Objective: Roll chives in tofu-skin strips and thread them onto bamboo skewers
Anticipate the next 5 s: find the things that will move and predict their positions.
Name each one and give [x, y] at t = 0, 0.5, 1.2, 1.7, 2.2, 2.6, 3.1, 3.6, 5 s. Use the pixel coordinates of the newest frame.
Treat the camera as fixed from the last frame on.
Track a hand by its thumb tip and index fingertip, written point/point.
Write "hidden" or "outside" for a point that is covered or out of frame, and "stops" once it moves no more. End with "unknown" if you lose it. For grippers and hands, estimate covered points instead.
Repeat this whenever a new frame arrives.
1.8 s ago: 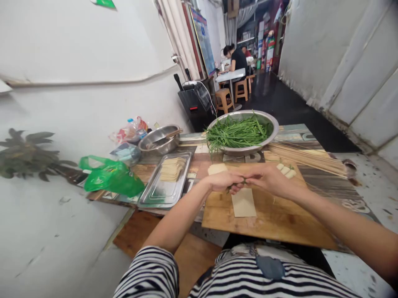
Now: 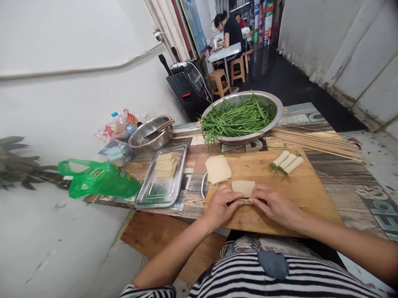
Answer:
left hand: [244, 202]/[246, 198] [242, 206]/[247, 201] [242, 203]/[245, 201] [241, 203]/[245, 200] [240, 199]/[242, 199] [238, 199]/[238, 198] [241, 201]/[242, 198] [242, 197]/[239, 203] [239, 197]/[242, 192]

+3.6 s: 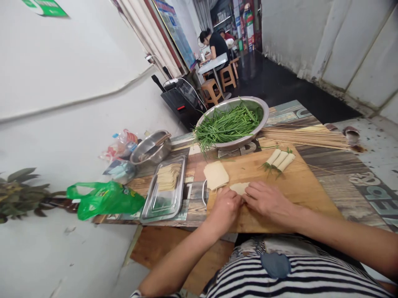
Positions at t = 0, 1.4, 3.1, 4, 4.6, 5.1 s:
tofu-skin strip: [239, 189] [238, 190] [244, 182] stops
bamboo skewer with tofu-skin chive rolls: [280, 160] [280, 160] hidden [268, 197] stops
left hand: [242, 200]/[240, 206] [239, 200]/[242, 195] [242, 187]/[240, 185] [243, 186]/[242, 187] stops

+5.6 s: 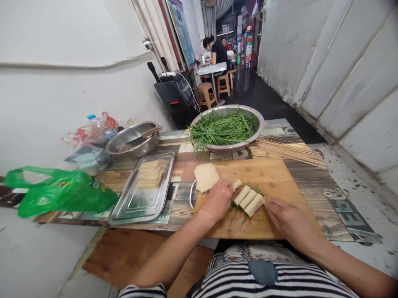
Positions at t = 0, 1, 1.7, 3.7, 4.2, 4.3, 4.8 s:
tofu-skin strip: [236, 185] [234, 185] [253, 164] [256, 170] stops
bamboo skewer with tofu-skin chive rolls: [248, 199] [245, 194] [262, 172] [266, 177] stops
left hand: [233, 189]/[233, 193] [242, 201]/[237, 189] [257, 182]/[252, 173] [262, 187]/[256, 174] stops
right hand: [269, 206]/[265, 212] [269, 209]/[263, 213] [276, 182]/[274, 187] unknown

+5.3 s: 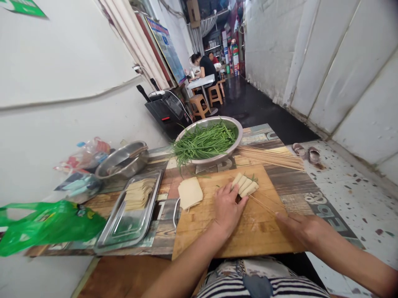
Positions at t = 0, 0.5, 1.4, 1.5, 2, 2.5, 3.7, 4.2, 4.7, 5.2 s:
tofu-skin strip: [237, 180] [237, 179] [236, 179] [236, 179] [237, 179] [235, 183] [251, 134] [249, 134] stops
bamboo skewer with tofu-skin chive rolls: [246, 186] [246, 185] [245, 185] [245, 185] [246, 186] [244, 188] [256, 137] [253, 136] [249, 136] [249, 136]
left hand: [245, 197]/[240, 186] [245, 197]/[240, 186] [245, 196]/[240, 186] [245, 197]/[241, 186] [244, 196]/[241, 186] [226, 196]/[219, 182] [198, 217]/[198, 205] [194, 219]/[196, 207] [192, 218]/[195, 206] [187, 215]/[189, 204]
right hand: [295, 225]/[275, 218] [291, 222]/[272, 212] [284, 217]/[264, 208] [282, 216]/[262, 207] [272, 209]/[255, 202] [271, 202]/[276, 203] [267, 144]/[275, 148] [225, 139]/[225, 143] [205, 154]/[206, 155] [194, 196]/[198, 200]

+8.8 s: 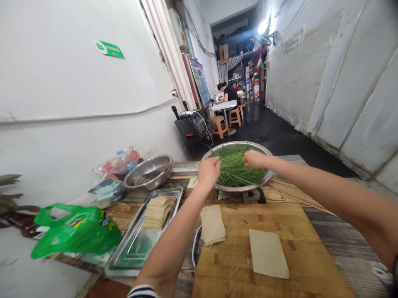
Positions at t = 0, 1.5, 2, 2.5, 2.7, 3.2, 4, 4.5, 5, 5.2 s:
small bunch of chives: [244, 163] hidden [250, 147] [250, 147] [249, 152] [250, 155] [246, 151] [251, 155] [256, 165] [251, 171]
left hand: [218, 162]/[221, 158] [240, 159]/[241, 153] [253, 153]/[252, 159] [257, 149]/[256, 158] [252, 152]/[249, 160] [248, 154]/[246, 162] [243, 146]/[243, 155] [251, 153]/[257, 159] [255, 164]/[257, 171] [257, 165]/[254, 172]

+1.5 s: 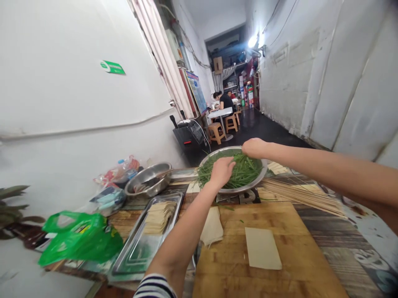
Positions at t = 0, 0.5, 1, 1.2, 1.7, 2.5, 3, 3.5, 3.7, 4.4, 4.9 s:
small bunch of chives: hidden [242, 152] [242, 151] [241, 156] [242, 158] [238, 154] [243, 158] [247, 167] [244, 172] [241, 182] [239, 177]
left hand: [234, 163]/[235, 157] [245, 156]/[245, 162] [248, 153]/[247, 161] [244, 156]/[242, 163] [240, 158]/[239, 165] [235, 150]/[236, 158] [243, 157]/[249, 162] [247, 166]/[248, 172] [249, 167]/[246, 174] [250, 178]/[247, 184] [232, 162]/[237, 170]

